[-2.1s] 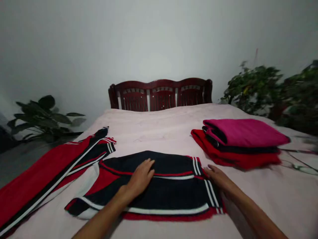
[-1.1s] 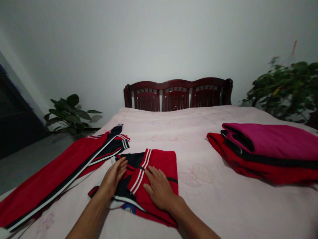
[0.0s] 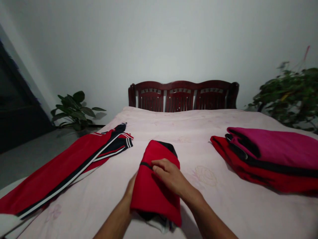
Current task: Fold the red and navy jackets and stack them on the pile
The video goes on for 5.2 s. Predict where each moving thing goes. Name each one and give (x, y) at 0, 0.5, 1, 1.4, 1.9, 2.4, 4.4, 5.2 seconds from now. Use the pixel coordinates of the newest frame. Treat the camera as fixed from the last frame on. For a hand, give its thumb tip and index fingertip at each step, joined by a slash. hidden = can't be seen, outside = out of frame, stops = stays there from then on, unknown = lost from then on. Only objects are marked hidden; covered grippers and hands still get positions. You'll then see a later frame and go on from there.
red, navy and white zip jacket: (158, 186) (151, 186) (154, 161) (157, 180) (161, 173) (160, 178) (292, 140) (292, 140)
left hand: (140, 168)/(144, 164) (149, 170)/(151, 164) (150, 175)/(157, 171) (134, 192)/(135, 193) (144, 159)/(144, 157) (147, 166)/(138, 158) (158, 189)/(162, 184) (137, 188)/(138, 177)
right hand: (157, 167)/(153, 160) (168, 173)/(161, 170) (148, 189)/(136, 177) (174, 189)/(165, 180) (175, 155)/(174, 158) (186, 162)/(185, 159) (252, 166)/(259, 162) (189, 179)/(186, 177)

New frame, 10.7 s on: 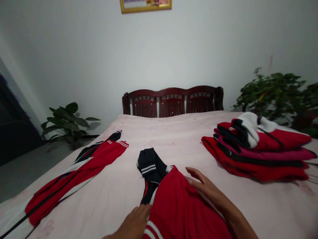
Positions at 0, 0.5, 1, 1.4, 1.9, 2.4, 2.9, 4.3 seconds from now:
red, navy and white zip jacket: (176, 202) (165, 195) (156, 183) (153, 183) (172, 194) (175, 195) (175, 193) (161, 181)
left hand: outside/(160, 221) (137, 192)/(143, 187) (98, 202)/(113, 190) (125, 202)/(133, 189) (142, 231)/(144, 232) (123, 224)/(124, 226) (122, 196)/(123, 186) (111, 168)/(108, 163)
right hand: (190, 179)/(186, 169) (190, 223)/(177, 214) (218, 165)/(216, 165) (191, 168)/(193, 163) (199, 152)/(195, 147) (147, 190)/(135, 181) (159, 156)/(159, 148) (186, 160)/(186, 160)

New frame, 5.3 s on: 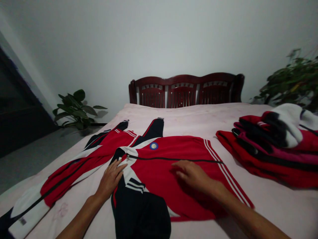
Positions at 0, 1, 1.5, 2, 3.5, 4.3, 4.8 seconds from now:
red, navy and white zip jacket: (171, 177) (174, 179) (174, 174) (175, 168) (171, 163) (169, 163) (165, 163)
left hand: (122, 171)/(127, 164) (117, 186)/(126, 181) (126, 187)/(129, 179) (135, 171)/(130, 169) (141, 181)/(147, 178) (123, 169)/(127, 168) (121, 165)/(123, 165)
right hand: (178, 171)/(172, 166) (190, 208)/(183, 188) (165, 179)/(165, 178) (208, 214)/(200, 194) (160, 153)/(149, 147) (175, 142)/(175, 140) (216, 164)/(216, 161)

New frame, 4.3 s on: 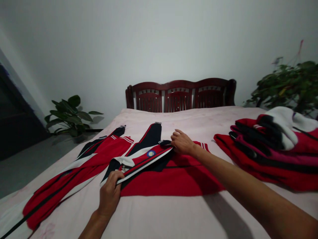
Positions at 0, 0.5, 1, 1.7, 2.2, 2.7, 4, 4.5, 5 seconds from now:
red, navy and white zip jacket: (169, 171) (164, 170) (166, 171) (168, 193) (171, 194) (174, 186) (170, 185) (171, 188) (173, 188)
left hand: (119, 179)/(124, 178) (118, 175)/(119, 175) (116, 184)/(120, 181) (106, 217)/(111, 220) (162, 172)/(162, 162) (149, 155)/(152, 153) (145, 146)/(140, 149) (141, 161)/(137, 165) (136, 164)/(139, 165)
right hand: (174, 147)/(174, 146) (216, 170)/(217, 167) (228, 186)/(221, 182) (251, 224)/(236, 218) (172, 169)/(169, 157) (200, 155)/(199, 153) (185, 182)/(181, 182) (158, 146)/(157, 148) (154, 141)/(152, 142)

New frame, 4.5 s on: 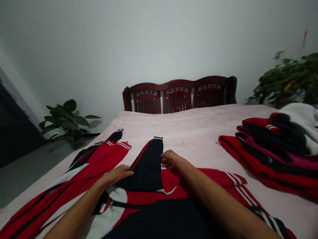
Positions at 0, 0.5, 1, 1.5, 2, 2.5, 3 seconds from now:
red, navy and white zip jacket: (174, 202) (176, 204) (171, 207) (171, 204) (172, 207) (175, 212) (174, 217)
left hand: (137, 172)/(134, 176) (132, 176)/(135, 176) (135, 177)/(131, 181) (126, 190)/(133, 180) (119, 181)/(125, 170) (125, 178)/(131, 176) (149, 182)/(148, 171)
right hand: (157, 152)/(157, 153) (153, 147)/(151, 148) (189, 160)/(184, 163) (181, 155)/(184, 146) (197, 141)/(190, 138) (224, 172)/(213, 168) (201, 173)/(195, 162)

